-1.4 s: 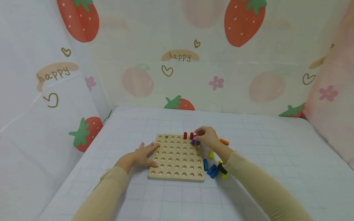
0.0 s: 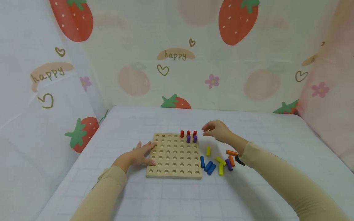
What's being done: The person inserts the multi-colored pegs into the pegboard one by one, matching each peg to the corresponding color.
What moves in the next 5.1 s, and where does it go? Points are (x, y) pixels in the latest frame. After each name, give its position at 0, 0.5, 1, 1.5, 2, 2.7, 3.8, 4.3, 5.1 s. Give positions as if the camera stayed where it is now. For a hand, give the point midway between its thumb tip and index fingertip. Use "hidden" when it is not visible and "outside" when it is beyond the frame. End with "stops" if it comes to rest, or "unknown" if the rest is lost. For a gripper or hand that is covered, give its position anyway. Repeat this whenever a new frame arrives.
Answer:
purple peg: (229, 165) (229, 165) (229, 165) (228, 164) (223, 157) (221, 147) (204, 132) (194, 133) (184, 137)
right hand: (199, 131) (211, 145) (220, 160) (220, 160) (216, 155) (214, 146) (200, 132) (192, 129) (183, 133)

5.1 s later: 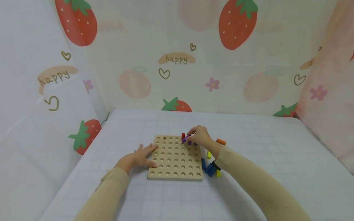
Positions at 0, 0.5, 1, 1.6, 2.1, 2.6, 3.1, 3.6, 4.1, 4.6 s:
blue peg: (209, 168) (209, 168) (209, 168) (209, 168) (209, 168) (209, 168) (209, 169) (208, 165) (208, 165) (208, 160)
right hand: (184, 135) (182, 136) (184, 133) (207, 134) (213, 143) (208, 158) (205, 165) (205, 163) (205, 163) (205, 157)

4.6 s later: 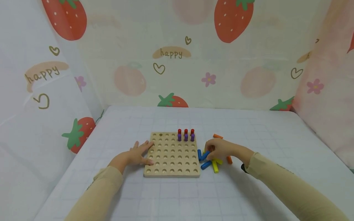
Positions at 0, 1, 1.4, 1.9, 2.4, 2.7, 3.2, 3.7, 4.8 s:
blue peg: (205, 156) (195, 143) stops
blue peg: (206, 165) (206, 165) (206, 165) (206, 165) (205, 165) (204, 162) (201, 146) (196, 137) (189, 139)
right hand: (202, 153) (192, 138) (190, 138) (197, 148) (201, 159) (201, 158) (199, 143) (195, 132) (187, 135)

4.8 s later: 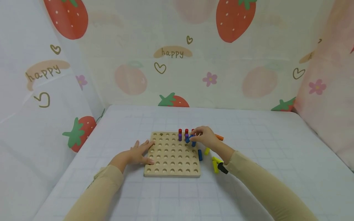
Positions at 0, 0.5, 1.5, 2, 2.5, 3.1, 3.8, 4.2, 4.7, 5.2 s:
blue peg: (200, 155) (200, 155) (200, 155) (200, 155) (200, 155) (202, 149) (188, 138) (183, 140) stops
right hand: (187, 135) (186, 137) (192, 140) (195, 150) (195, 152) (198, 143) (186, 135) (181, 136) (179, 138) (179, 138)

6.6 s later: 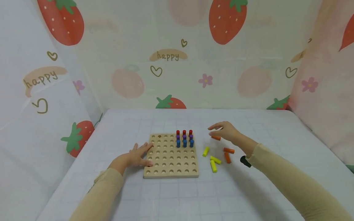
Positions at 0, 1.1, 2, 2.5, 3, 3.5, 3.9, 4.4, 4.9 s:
orange peg: (229, 150) (229, 150) (228, 150) (225, 139) (217, 137) (205, 141) (199, 142) (194, 148) (193, 149)
right hand: (204, 130) (226, 150) (226, 149) (222, 140) (214, 134) (204, 136) (199, 137) (193, 143) (192, 143)

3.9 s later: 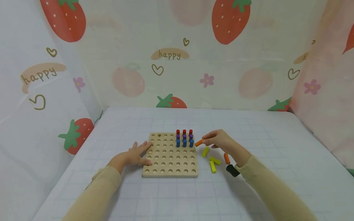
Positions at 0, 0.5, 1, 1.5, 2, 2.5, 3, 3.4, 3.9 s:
orange peg: (199, 142) (194, 148) stops
orange peg: (227, 158) (227, 158) (227, 158) (227, 158) (227, 158) (227, 158) (227, 158) (227, 154) (212, 142)
right hand: (199, 138) (193, 143) (192, 144) (190, 145) (208, 139) (220, 154) (220, 156) (220, 150) (207, 137)

